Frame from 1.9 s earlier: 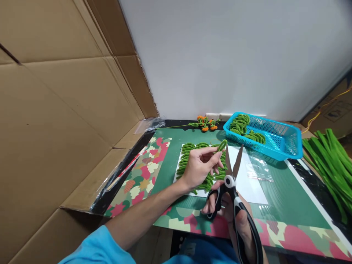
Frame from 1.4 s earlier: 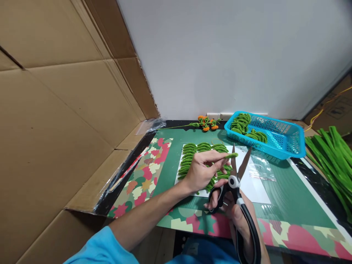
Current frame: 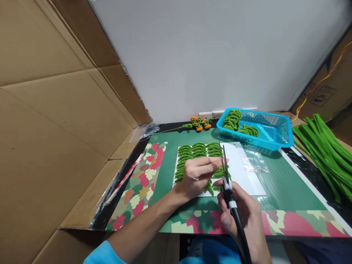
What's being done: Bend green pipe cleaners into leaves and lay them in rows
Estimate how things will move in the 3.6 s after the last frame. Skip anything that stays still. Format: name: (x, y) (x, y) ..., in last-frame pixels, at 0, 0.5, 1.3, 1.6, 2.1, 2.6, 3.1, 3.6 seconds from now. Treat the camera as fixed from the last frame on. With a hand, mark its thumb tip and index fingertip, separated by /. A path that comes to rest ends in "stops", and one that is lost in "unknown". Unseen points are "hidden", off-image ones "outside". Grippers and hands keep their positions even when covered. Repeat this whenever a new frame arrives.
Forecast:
black and white scissors: (228, 188) (229, 188) (228, 191) (229, 192) (228, 191) (228, 191) (259, 177) (284, 181)
short green pipe cleaner: (224, 162) (224, 164) (224, 165) (225, 165) (224, 165) (224, 164) (224, 158) (246, 166)
short green pipe cleaner: hidden hidden hidden hidden hidden hidden (227, 156) (250, 167)
left hand: (220, 170)/(231, 164) (222, 177)/(232, 167) (217, 173)/(232, 168) (217, 174)/(232, 167) (216, 173)/(231, 165) (218, 172)/(231, 166) (223, 163)/(225, 168) (242, 169)/(237, 175)
right hand: (217, 214)/(215, 185) (229, 223)/(216, 188) (225, 230)/(214, 189) (227, 236)/(213, 188) (221, 224)/(214, 184) (216, 213)/(217, 186) (252, 192)/(259, 175) (300, 193)/(291, 177)

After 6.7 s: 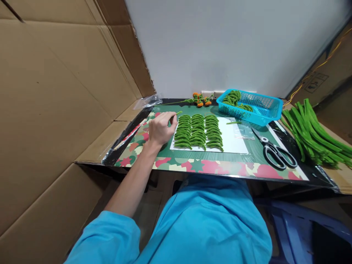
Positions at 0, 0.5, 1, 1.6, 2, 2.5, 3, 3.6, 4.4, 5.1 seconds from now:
short green pipe cleaner: (178, 114) (178, 114) (182, 113) (231, 115) (231, 117) (230, 123) (230, 124) (229, 123) (223, 126) (225, 128)
left hand: (175, 117)/(177, 117) (175, 117)/(177, 117) (181, 113)/(183, 114) (236, 117)/(229, 125) (229, 116)/(221, 125) (228, 129)/(223, 136) (228, 129)/(225, 135) (231, 123)/(226, 130) (229, 119)/(221, 129) (230, 123)/(224, 129)

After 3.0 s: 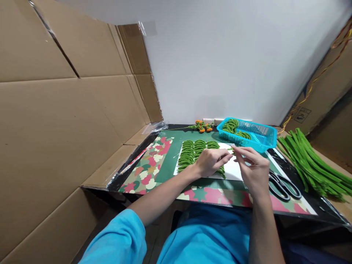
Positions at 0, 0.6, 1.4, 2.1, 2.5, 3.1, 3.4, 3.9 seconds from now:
left hand: (232, 157)/(229, 162) (233, 151)/(229, 157) (231, 148)/(225, 156) (232, 151)/(228, 156) stops
right hand: (236, 153)/(231, 147) (236, 156)/(227, 149) (229, 158)/(228, 158) (230, 160)/(229, 162) (231, 160)/(230, 161) stops

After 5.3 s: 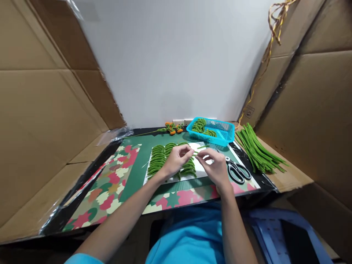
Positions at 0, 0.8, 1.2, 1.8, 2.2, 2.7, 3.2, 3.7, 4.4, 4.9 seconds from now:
short green pipe cleaner: (195, 154) (193, 157) (194, 157) (193, 158) (197, 158) (197, 165) (197, 167) (197, 173) (197, 168) (197, 166)
left hand: (196, 153)/(192, 156) (196, 150)/(191, 156) (197, 153)/(191, 159) (197, 153)/(190, 158) (199, 157)/(193, 161) (198, 161)/(193, 166) (198, 162)/(193, 166) (199, 168)/(193, 172) (199, 163)/(192, 169) (200, 164)/(194, 168)
right hand: (197, 157)/(196, 158) (196, 157)/(195, 160) (199, 160)/(197, 164) (196, 159)/(195, 160) (199, 160)/(199, 162) (198, 169)/(199, 168) (198, 171)/(200, 169) (196, 178)/(201, 178) (197, 173)/(201, 174) (198, 170)/(200, 171)

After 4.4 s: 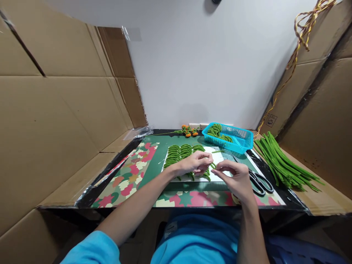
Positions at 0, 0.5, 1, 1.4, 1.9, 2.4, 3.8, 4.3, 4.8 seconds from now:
short green pipe cleaner: (213, 166) (213, 164) (213, 163) (216, 161) (216, 159) (214, 155) stops
left hand: (216, 160)/(208, 166) (216, 161)/(209, 165) (217, 161)/(210, 165) (216, 160)/(212, 162) (218, 162)/(214, 161) (216, 157)/(210, 159) (216, 158)/(211, 161) (217, 159)/(213, 159) (217, 157)/(213, 157)
right hand: (212, 170)/(216, 173) (214, 168)/(216, 170) (213, 167)/(214, 167) (214, 163)/(214, 164) (217, 159)/(215, 162) (213, 156)/(213, 158) (216, 160)/(217, 159) (217, 157)/(218, 158) (215, 158)/(214, 159)

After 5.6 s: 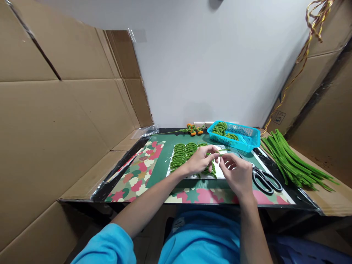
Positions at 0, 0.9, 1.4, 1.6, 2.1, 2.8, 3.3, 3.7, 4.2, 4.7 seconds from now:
left hand: (223, 154)/(219, 157) (223, 154)/(220, 158) (223, 154)/(219, 157) (223, 154)/(220, 157) (216, 156)/(220, 158) (224, 153)/(218, 158) (217, 156)/(218, 159) (222, 151)/(217, 156) (222, 151)/(217, 158) (223, 155)/(218, 161)

